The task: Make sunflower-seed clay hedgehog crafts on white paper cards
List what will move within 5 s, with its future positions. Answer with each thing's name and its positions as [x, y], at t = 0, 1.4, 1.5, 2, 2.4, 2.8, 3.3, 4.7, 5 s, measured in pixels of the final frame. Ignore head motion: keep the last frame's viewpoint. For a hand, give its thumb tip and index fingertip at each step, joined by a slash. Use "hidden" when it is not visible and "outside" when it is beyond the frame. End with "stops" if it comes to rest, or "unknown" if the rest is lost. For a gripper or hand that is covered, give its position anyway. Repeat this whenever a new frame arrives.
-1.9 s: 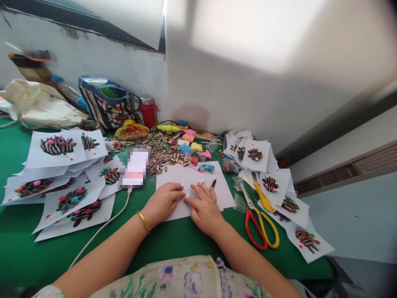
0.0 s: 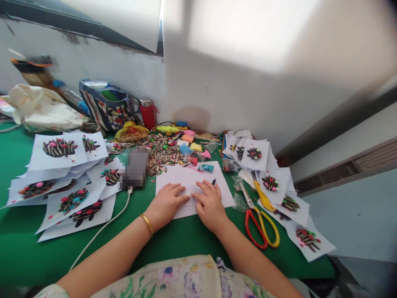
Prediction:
black pen: [213, 184] [213, 184] [213, 184] [213, 184] [213, 184] [205, 200] [208, 197] [211, 181] [211, 181]
left hand: [179, 200]/[190, 198] [177, 198]/[186, 196] [178, 198]/[186, 196] [178, 198]/[186, 196] [178, 198]/[186, 199] [178, 200]/[189, 198] [181, 200]/[191, 194] [181, 182]/[186, 175] [186, 180]/[188, 172]
right hand: [200, 202]/[191, 196] [198, 202]/[190, 201] [197, 202]/[190, 201] [193, 204]/[185, 201] [193, 205]/[185, 202] [208, 192]/[203, 183] [208, 189]/[208, 182] [235, 168]/[237, 169] [227, 166]/[223, 168]

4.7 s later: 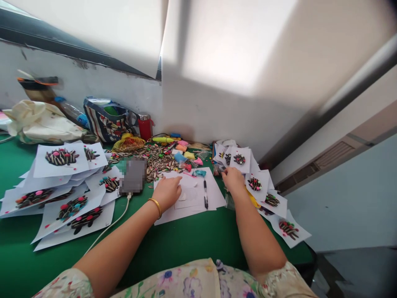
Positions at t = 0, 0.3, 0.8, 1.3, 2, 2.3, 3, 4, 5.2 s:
black clay in clear plastic wrapper: [220, 170] [213, 169] [186, 191] [193, 192] [191, 193] [191, 194] [191, 194] [195, 193] [193, 192]
left hand: [179, 186]/[183, 179] [183, 182]/[185, 176] [181, 182]/[186, 176] [188, 189]/[186, 185] [164, 179]/[161, 172] [164, 176]/[159, 173] [167, 177]/[162, 173] [190, 187]/[188, 191] [188, 190]/[185, 191]
right hand: [225, 173]/[227, 173] [218, 169]/[215, 171] [183, 197]/[181, 181] [189, 192]/[191, 189] [190, 194]/[189, 189] [189, 195]/[187, 190] [189, 195]/[187, 191] [191, 197]/[192, 189] [191, 193]/[189, 192]

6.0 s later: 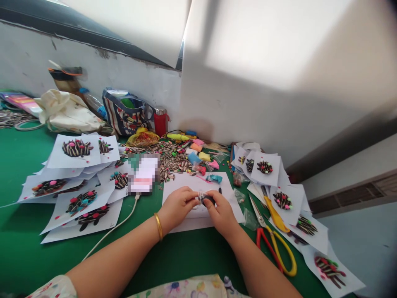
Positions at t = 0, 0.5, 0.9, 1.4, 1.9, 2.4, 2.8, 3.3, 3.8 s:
black clay in clear plastic wrapper: [205, 199] [206, 202] [208, 202] [209, 201] [210, 199] [210, 199] [213, 197] [233, 185] [231, 186]
left hand: [198, 200]/[201, 201] [196, 201]/[197, 201] [197, 198]/[198, 199] [197, 197]/[199, 197] [196, 195]/[195, 193] [196, 196]/[196, 197] [198, 196]/[198, 192] [196, 190]/[194, 191] [199, 194]/[197, 190]
right hand: [205, 200]/[203, 197] [204, 203]/[203, 202] [205, 201]/[204, 200] [205, 201]/[205, 199] [207, 199]/[206, 197] [207, 199]/[206, 196] [209, 196]/[209, 193] [231, 186]/[231, 180] [236, 186]/[236, 177]

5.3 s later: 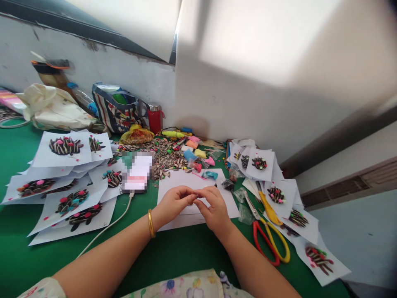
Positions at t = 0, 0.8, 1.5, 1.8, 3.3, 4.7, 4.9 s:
left hand: [197, 196]/[197, 197] [195, 191]/[190, 201] [194, 191]/[191, 202] [198, 196]/[195, 199] [197, 199]/[193, 205] [194, 192]/[192, 198] [195, 194]/[196, 196]
right hand: [196, 200]/[194, 192] [199, 198]/[196, 192] [203, 197]/[195, 192] [201, 199]/[195, 192] [197, 201]/[195, 200] [205, 195]/[202, 195] [204, 195]/[201, 194]

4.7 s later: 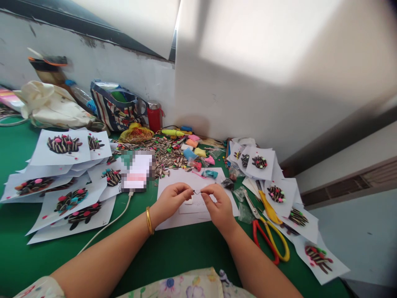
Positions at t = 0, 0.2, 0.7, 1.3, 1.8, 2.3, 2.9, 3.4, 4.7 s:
tiny black clay dot: hidden hidden hidden [200, 193] [199, 194] [204, 190] [189, 199] [184, 193] [187, 192]
left hand: [194, 191]/[192, 197] [195, 193]/[196, 195] [195, 197]/[199, 195] [195, 195]/[194, 193] [195, 200]/[200, 194] [188, 186]/[189, 187] [186, 188]/[187, 189] [184, 184]/[185, 188] [184, 185]/[185, 189]
right hand: [204, 194]/[202, 194] [204, 194]/[201, 193] [202, 194]/[197, 193] [203, 194]/[201, 193] [200, 195]/[201, 196] [206, 189]/[206, 192] [191, 198]/[191, 199] [191, 198]/[183, 193] [194, 197]/[188, 191]

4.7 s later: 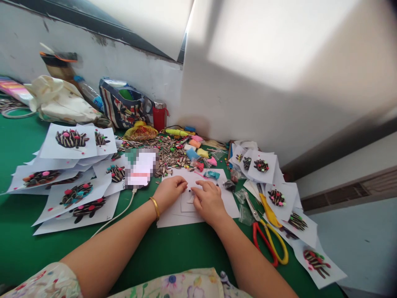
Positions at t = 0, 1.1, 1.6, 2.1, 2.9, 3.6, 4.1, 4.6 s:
left hand: [187, 184]/[187, 188] [187, 184]/[187, 188] [187, 184]/[187, 188] [187, 184]/[187, 188] [187, 184]/[187, 188] [187, 184]/[187, 188] [187, 184]/[188, 188] [196, 188]/[195, 178]

